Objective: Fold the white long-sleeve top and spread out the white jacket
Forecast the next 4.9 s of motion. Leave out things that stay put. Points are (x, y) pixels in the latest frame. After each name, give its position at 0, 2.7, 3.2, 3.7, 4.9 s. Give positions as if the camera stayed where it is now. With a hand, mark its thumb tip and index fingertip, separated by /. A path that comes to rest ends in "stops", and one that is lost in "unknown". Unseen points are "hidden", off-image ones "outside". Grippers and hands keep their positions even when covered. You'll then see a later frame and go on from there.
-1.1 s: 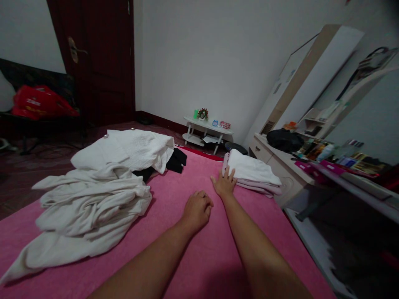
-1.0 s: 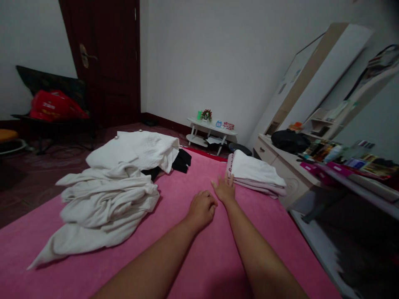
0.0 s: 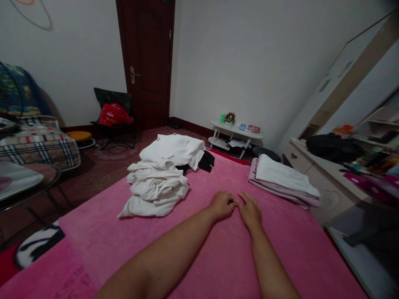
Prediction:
white long-sleeve top: (156, 189) (232, 229) (222, 195) (216, 200) (227, 193)
left hand: (236, 204)/(238, 205) (237, 204)/(236, 205) (183, 147)/(181, 154) (186, 147)/(184, 151) unknown
right hand: (238, 200)/(238, 194) (256, 198)/(256, 202) (341, 214)/(333, 211) (235, 210)/(236, 199) (266, 192)/(274, 181)

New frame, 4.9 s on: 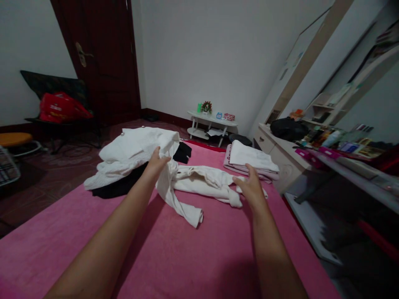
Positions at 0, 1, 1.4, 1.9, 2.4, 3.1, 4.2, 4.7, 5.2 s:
white long-sleeve top: (198, 183) (205, 184) (205, 179) (217, 173) (225, 187) (210, 215) (195, 220) (196, 215) (195, 206)
right hand: (234, 175)/(242, 164) (229, 172)/(227, 174) (225, 179)/(225, 171) unknown

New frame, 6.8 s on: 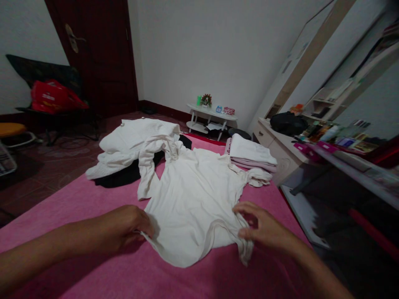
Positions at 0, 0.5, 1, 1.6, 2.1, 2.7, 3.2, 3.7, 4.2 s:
white long-sleeve top: (195, 199) (198, 205) (199, 210) stops
right hand: (240, 231)/(233, 212) (259, 242)/(254, 251) (252, 277)/(239, 259) (233, 179)/(235, 172) (216, 169)/(220, 164) (214, 164)/(217, 159) (225, 174)/(228, 167) (215, 200)/(217, 187) (209, 203)/(205, 192)

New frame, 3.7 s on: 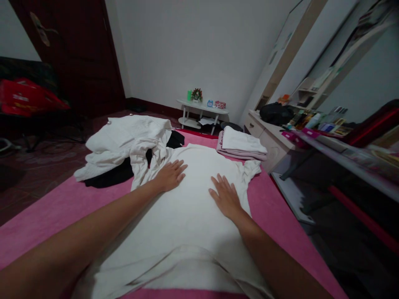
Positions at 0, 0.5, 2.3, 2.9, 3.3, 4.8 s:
white long-sleeve top: (190, 209) (190, 209) (186, 207) (183, 212) (187, 211) (203, 194)
left hand: (186, 175)/(189, 166) (182, 198)/(189, 187) (207, 131)/(211, 127) (128, 235)/(125, 230) (139, 230)/(140, 229) (196, 186)/(197, 175)
right hand: (211, 191)/(212, 178) (204, 194)/(200, 184) (178, 188)/(174, 188) (190, 169)/(198, 155) (196, 164)/(200, 161) (192, 150)/(195, 147)

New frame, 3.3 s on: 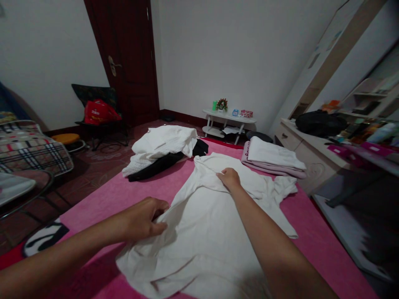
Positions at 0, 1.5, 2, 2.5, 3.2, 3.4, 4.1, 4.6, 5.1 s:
white long-sleeve top: (209, 220) (227, 208) (225, 208) (219, 187) (218, 184) (219, 183) (221, 183) (223, 185) (217, 189)
left hand: (166, 228)/(167, 228) (218, 196)/(220, 185) (206, 192)/(208, 183) (198, 179)/(202, 174) (187, 213)/(188, 205) (188, 189)/(186, 197) (192, 194)/(194, 185) (194, 191)/(195, 193) (201, 208)/(204, 209)
right hand: (218, 173)/(223, 171) (215, 159)/(218, 156) (215, 161)/(219, 160) (214, 152)/(215, 140) (241, 224)/(238, 218) (241, 221)/(239, 219) (221, 234)/(208, 228) (201, 219)/(197, 197) (200, 266)/(178, 261)

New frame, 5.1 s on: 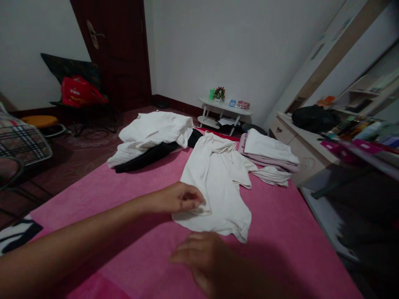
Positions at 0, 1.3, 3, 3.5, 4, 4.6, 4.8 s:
white long-sleeve top: (215, 183) (220, 208) (216, 198) (216, 200) (213, 194) (212, 197) (211, 197)
left hand: (197, 204)/(201, 205) (192, 217)/(195, 218) (212, 156)/(212, 149) (214, 161)/(213, 156) (190, 141)/(195, 140) (203, 155)/(199, 147) (195, 135)/(191, 129)
right hand: (195, 265)/(171, 261) (250, 210)/(254, 192) (269, 174)/(269, 167) unknown

